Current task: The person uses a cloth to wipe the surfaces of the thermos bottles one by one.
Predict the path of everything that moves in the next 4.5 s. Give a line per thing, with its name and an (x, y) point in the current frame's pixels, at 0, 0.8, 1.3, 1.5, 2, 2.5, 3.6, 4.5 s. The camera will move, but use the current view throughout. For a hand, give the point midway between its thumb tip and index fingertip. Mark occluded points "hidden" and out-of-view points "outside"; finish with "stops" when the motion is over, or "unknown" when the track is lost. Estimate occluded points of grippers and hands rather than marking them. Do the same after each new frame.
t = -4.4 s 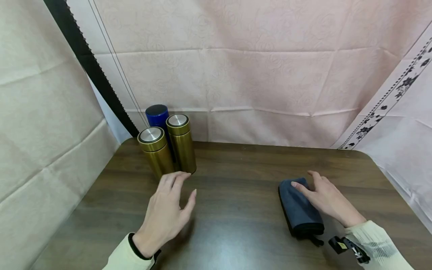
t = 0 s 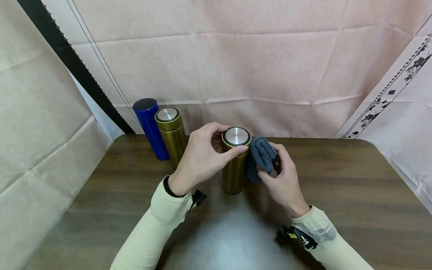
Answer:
folded blue-gray cloth: (260, 158) (255, 171) (251, 186) (249, 190) (249, 194) (252, 184) (249, 169) (236, 182)
right hand: (258, 154) (254, 177) (251, 187) (249, 190) (251, 195) (251, 182) (250, 166) (229, 185)

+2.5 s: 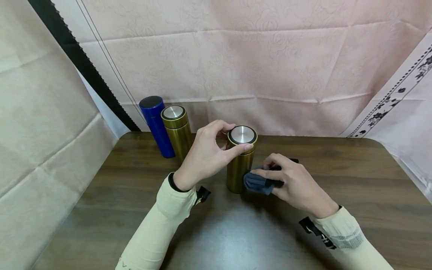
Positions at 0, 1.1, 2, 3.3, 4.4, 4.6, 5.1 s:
gold thermos bottle with silver lid: (240, 161) (237, 161) (241, 159) (240, 160) (242, 153) (243, 155) (241, 162)
folded blue-gray cloth: (258, 182) (255, 168) (242, 180) (243, 197) (247, 169) (246, 171) (266, 188)
right hand: (257, 180) (256, 165) (235, 183) (245, 188) (242, 169) (232, 170) (227, 180)

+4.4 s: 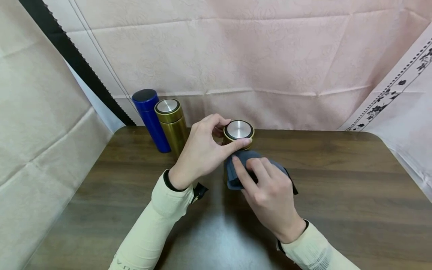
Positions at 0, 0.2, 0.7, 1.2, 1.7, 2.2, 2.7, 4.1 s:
gold thermos bottle with silver lid: (238, 149) (239, 151) (237, 157) stops
folded blue-gray cloth: (243, 165) (243, 167) (263, 184) (268, 198) (278, 202) (244, 184) (257, 168) (251, 185)
right hand: (238, 165) (228, 167) (223, 176) (228, 190) (235, 190) (248, 182) (258, 166) (248, 165)

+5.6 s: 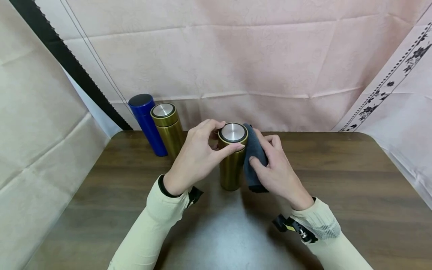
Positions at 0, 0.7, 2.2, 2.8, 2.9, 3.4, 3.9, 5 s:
folded blue-gray cloth: (254, 156) (248, 171) (257, 159) (254, 162) (253, 162) (249, 167) (247, 175) (253, 167)
right hand: (251, 140) (240, 164) (253, 148) (249, 151) (248, 152) (244, 159) (240, 167) (248, 158)

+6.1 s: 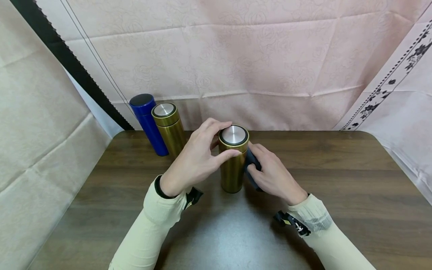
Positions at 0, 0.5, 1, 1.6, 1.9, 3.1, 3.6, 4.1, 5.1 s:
folded blue-gray cloth: (251, 163) (250, 169) (249, 172) (251, 174) (253, 170) stops
right hand: (246, 151) (240, 163) (240, 165) (246, 165) (248, 162) (243, 161) (243, 161) (244, 163) (243, 160)

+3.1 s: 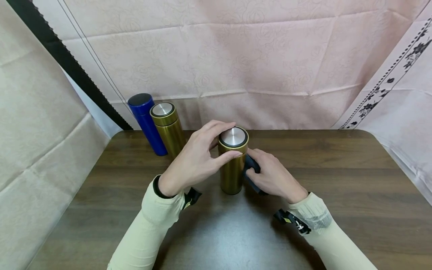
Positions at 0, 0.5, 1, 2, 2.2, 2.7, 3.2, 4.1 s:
folded blue-gray cloth: (252, 167) (251, 166) (252, 166) (252, 166) (252, 166) (255, 161) (258, 155) (268, 154)
right hand: (242, 160) (242, 161) (244, 163) (242, 159) (243, 161) (247, 152) (255, 144) (270, 144)

